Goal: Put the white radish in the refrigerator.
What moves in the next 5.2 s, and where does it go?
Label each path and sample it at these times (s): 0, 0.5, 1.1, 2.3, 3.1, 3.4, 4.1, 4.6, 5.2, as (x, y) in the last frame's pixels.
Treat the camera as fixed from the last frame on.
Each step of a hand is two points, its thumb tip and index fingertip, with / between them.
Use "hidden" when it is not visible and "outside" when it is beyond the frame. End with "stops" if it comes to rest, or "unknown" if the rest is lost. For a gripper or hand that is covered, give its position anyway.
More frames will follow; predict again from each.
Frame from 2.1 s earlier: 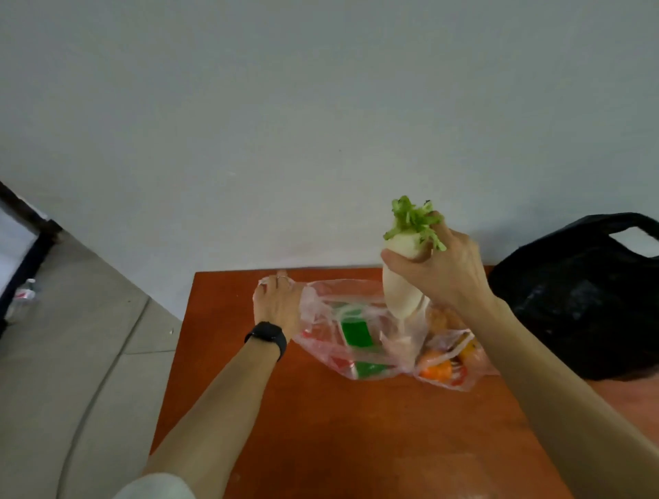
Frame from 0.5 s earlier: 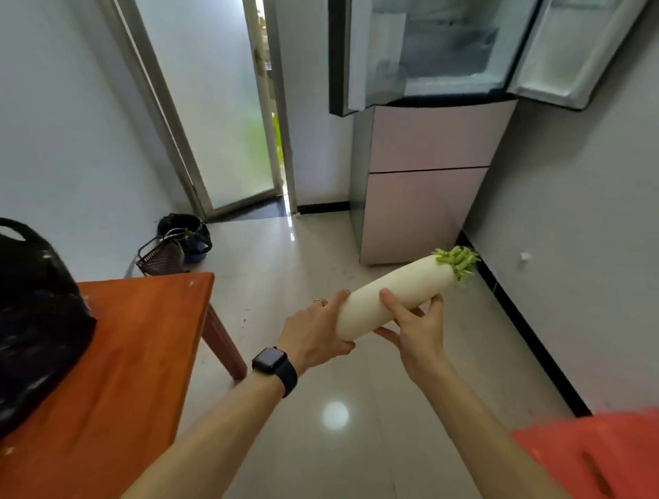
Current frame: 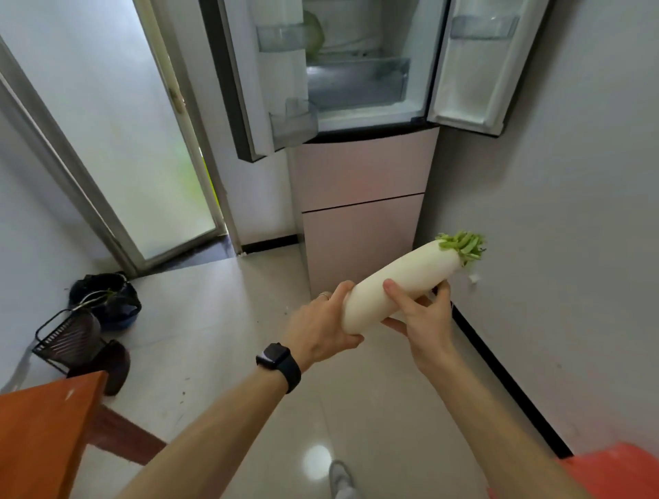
white radish with green top: (404, 282) (419, 102) (431, 36) (367, 36) (364, 43) (364, 43) (361, 43) (362, 36) (376, 33)
left hand: (365, 336)/(356, 284) (400, 164)/(388, 130) (405, 87)/(400, 56) (350, 55)/(352, 40) (352, 56)/(354, 38) (351, 56)/(351, 39) (341, 58)/(345, 41) (345, 54)/(343, 39) (362, 90)/(356, 76)
right hand: (387, 284)/(421, 265) (400, 124)/(433, 105) (413, 52)/(435, 41) (377, 37)/(380, 44) (374, 48)/(375, 42) (375, 54)/(376, 44) (378, 53)/(374, 42) (380, 47)/(377, 39) (391, 80)/(386, 77)

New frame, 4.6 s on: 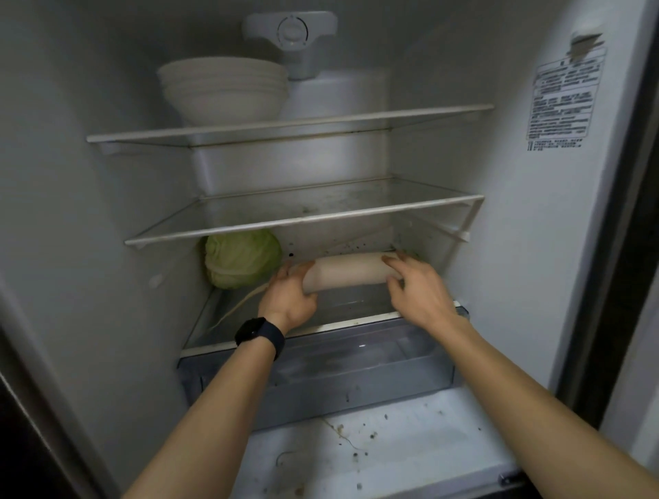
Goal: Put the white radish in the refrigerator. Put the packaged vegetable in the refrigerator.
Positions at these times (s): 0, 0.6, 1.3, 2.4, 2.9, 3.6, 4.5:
white radish with green top: (347, 271) (345, 290) stops
left hand: (313, 293)/(311, 259) outside/(319, 438) unknown
right hand: (393, 280)/(386, 259) outside/(427, 462) unknown

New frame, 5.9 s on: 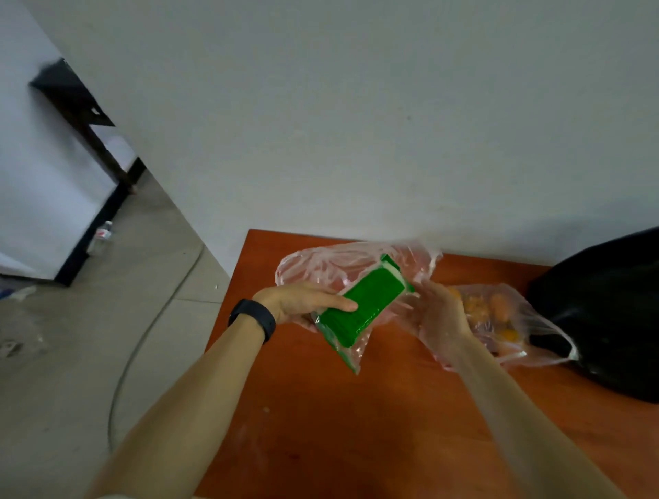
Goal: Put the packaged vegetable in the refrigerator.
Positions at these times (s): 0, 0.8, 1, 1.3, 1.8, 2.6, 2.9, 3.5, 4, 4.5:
green and white food packet: (366, 303) outside outside hidden hidden hidden hidden hidden hidden hidden
pink translucent plastic bag: (350, 280) (447, 377) (447, 377) hidden hidden hidden hidden hidden hidden hidden
left hand: (359, 309)/(354, 308) outside outside unknown
right hand: (417, 284)/(399, 284) outside unknown

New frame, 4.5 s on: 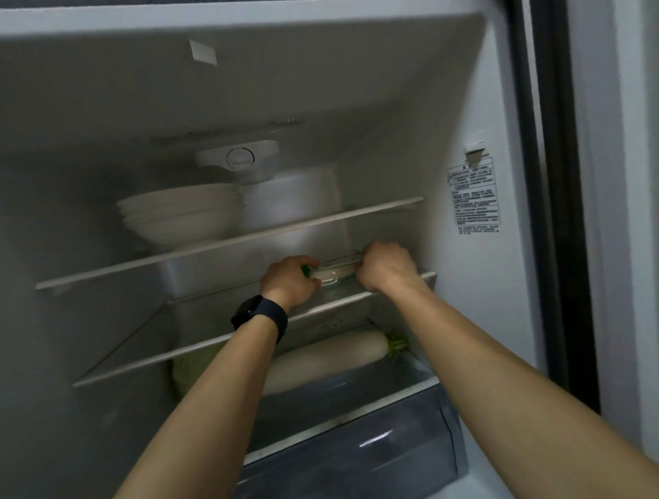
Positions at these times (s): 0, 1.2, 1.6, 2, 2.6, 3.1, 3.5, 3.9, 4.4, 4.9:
clear refrigerator drawer: (355, 456) (355, 456) (355, 456) (355, 456) (322, 488) outside outside outside outside outside
left hand: (319, 278)/(319, 261) (325, 283)/(323, 272) (298, 405)/(299, 379) outside/(237, 466) (251, 478)/(240, 462) (259, 484)/(250, 462) outside outside outside outside
right hand: (370, 269)/(371, 260) (371, 279)/(364, 266) (399, 416)/(393, 403) outside/(366, 492) (328, 431)/(321, 439) outside outside outside outside outside

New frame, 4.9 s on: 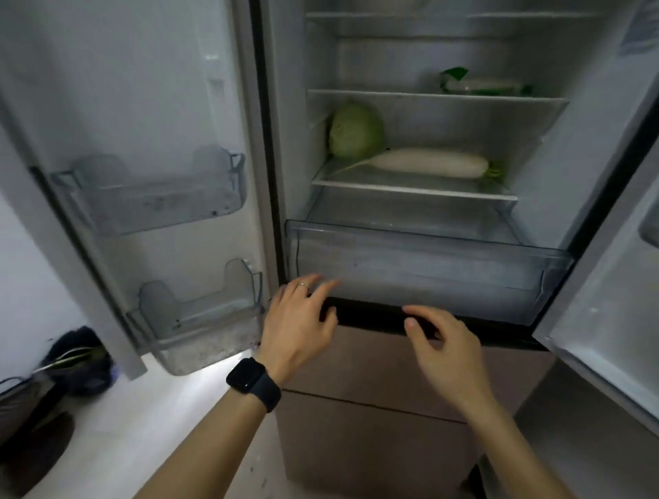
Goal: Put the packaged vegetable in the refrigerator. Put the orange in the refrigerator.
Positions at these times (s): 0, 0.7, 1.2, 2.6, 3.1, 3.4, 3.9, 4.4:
left hand: (331, 309)/(334, 278) outside unknown
right hand: (409, 322)/(402, 308) outside unknown

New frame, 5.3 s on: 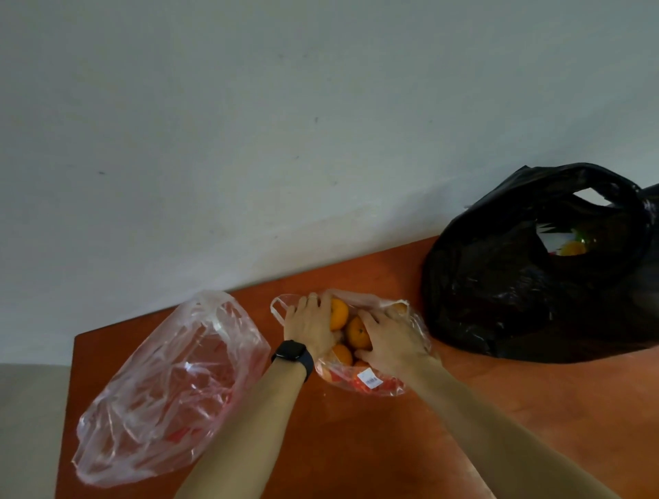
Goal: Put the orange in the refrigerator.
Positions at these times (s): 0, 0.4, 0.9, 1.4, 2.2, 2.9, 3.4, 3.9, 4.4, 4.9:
small bright orange: (335, 313) (324, 325) (533, 411) hidden hidden hidden hidden hidden hidden hidden
larger blemished orange: (360, 332) (368, 331) outside hidden hidden hidden hidden hidden hidden hidden
left hand: (340, 332)/(327, 295) (350, 340)/(319, 303) (552, 432)/(536, 360) unknown
right hand: (355, 350)/(359, 309) (355, 349)/(363, 308) outside unknown

